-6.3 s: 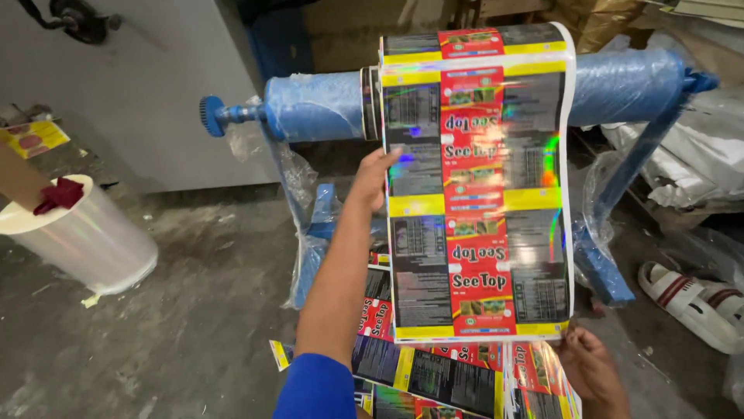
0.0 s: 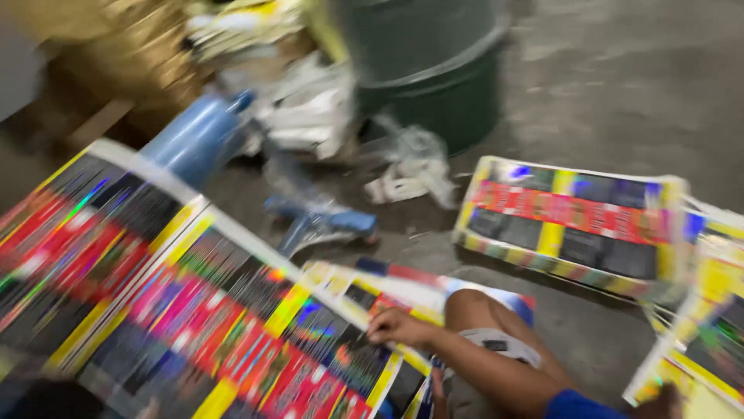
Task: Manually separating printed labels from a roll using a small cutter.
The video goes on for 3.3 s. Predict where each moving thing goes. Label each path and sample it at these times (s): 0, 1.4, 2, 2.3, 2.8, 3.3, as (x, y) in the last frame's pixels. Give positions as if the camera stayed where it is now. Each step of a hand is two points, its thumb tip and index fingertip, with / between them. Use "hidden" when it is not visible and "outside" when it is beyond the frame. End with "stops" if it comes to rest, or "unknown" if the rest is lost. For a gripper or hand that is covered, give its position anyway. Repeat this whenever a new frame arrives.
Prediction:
roll of printed SeeTop labels: (87, 250) (51, 289) stops
SeeTop label sheet: hidden (247, 362) (266, 372) (265, 378) (265, 372) (268, 364)
right hand: (372, 340)/(371, 339) (132, 375)/(123, 376) (151, 362)/(133, 369) (145, 370)/(123, 381) (179, 333)/(167, 337) (236, 266)/(227, 266)

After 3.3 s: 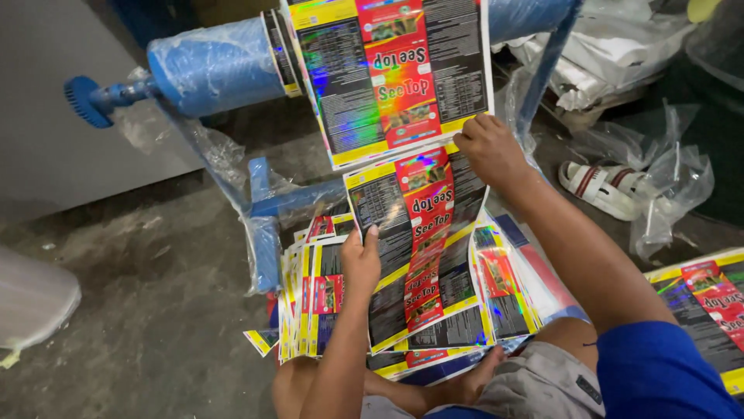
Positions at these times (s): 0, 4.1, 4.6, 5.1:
roll of printed SeeTop labels: (393, 64) (430, 51) (370, 53) (371, 104)
SeeTop label sheet: (425, 244) hidden (377, 307) (377, 307)
SeeTop label sheet: hidden (427, 223) (393, 211) (380, 223)
left hand: (375, 228)/(378, 229) (321, 150)/(322, 137) (333, 168)/(329, 158) (340, 203)/(343, 195)
right hand: (467, 149)/(461, 144) (535, 318)/(532, 312) (543, 272)/(541, 266) (399, 200)/(396, 191)

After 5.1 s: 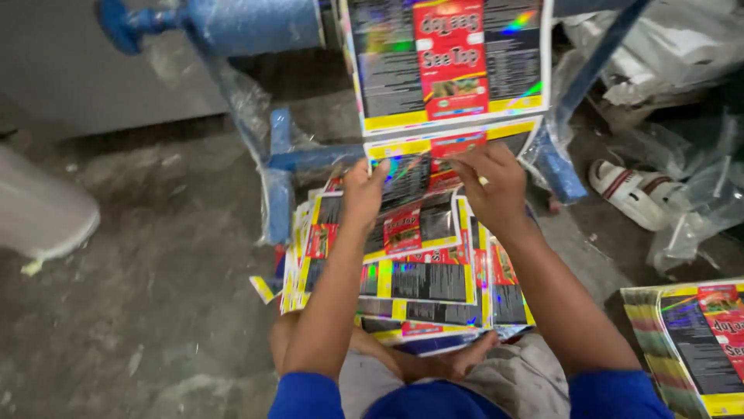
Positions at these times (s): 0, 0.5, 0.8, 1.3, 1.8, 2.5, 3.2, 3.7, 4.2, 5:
roll of printed SeeTop labels: (448, 47) (448, 47) (448, 47) (448, 47) (448, 47) (448, 47) (462, 18) (462, 68) (462, 55) outside
small metal cutter blade: hidden (382, 154) (388, 150) hidden hidden (586, 106) (531, 70) (535, 67) (531, 92) hidden
SeeTop label sheet: (424, 186) (424, 186) (427, 189) (443, 177) (444, 182) (358, 201) (355, 222) (426, 240) (436, 253) (441, 271)
left hand: (387, 159)/(389, 152) (382, 169)/(382, 173) (380, 170)/(380, 174) (385, 170)/(385, 172) (388, 169)/(389, 165) (301, 238)/(302, 230) (323, 243)/(312, 235) (343, 280)/(343, 278) (363, 289)/(340, 284) (375, 51)/(397, 46)
right hand: (456, 163)/(456, 152) (389, 154)/(384, 151) (396, 153)/(390, 151) (452, 146)/(442, 140) (522, 135)/(515, 127) (593, 97)/(593, 94) (539, 82)/(537, 82) (545, 79)/(542, 77) (541, 103)/(540, 102) (567, 217)/(563, 216)

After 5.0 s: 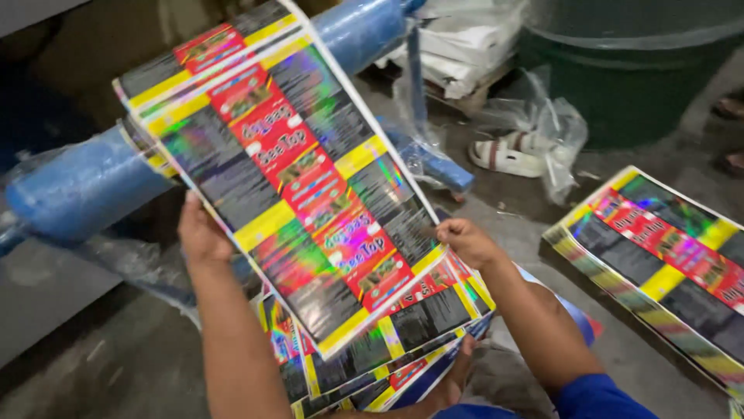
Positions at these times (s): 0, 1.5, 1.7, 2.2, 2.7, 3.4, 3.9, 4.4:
roll of printed SeeTop labels: (232, 93) (248, 183) (248, 183) (248, 183) (248, 183) (248, 183) (248, 183) (235, 144)
small metal cutter blade: hidden (244, 273) (244, 273) (248, 271) hidden hidden (377, 146) (361, 145)
SeeTop label sheet: (308, 192) (342, 282) (342, 285) (341, 282) (340, 267) (335, 256) (313, 320) (341, 320)
left hand: (192, 195)/(214, 179) (301, 314)/(300, 307) (300, 316)/(300, 308) (302, 314)/(302, 312) (303, 313)/(303, 309) (301, 315)/(302, 310) (268, 396)/(264, 388) (328, 364)/(340, 375)
right hand: (439, 234)/(437, 235) (248, 270)/(246, 272) (250, 267)/(248, 272) (258, 265)/(252, 269) (313, 227)/(304, 230) (376, 173)/(369, 173) (385, 137)/(383, 134) (376, 151)/(375, 150)

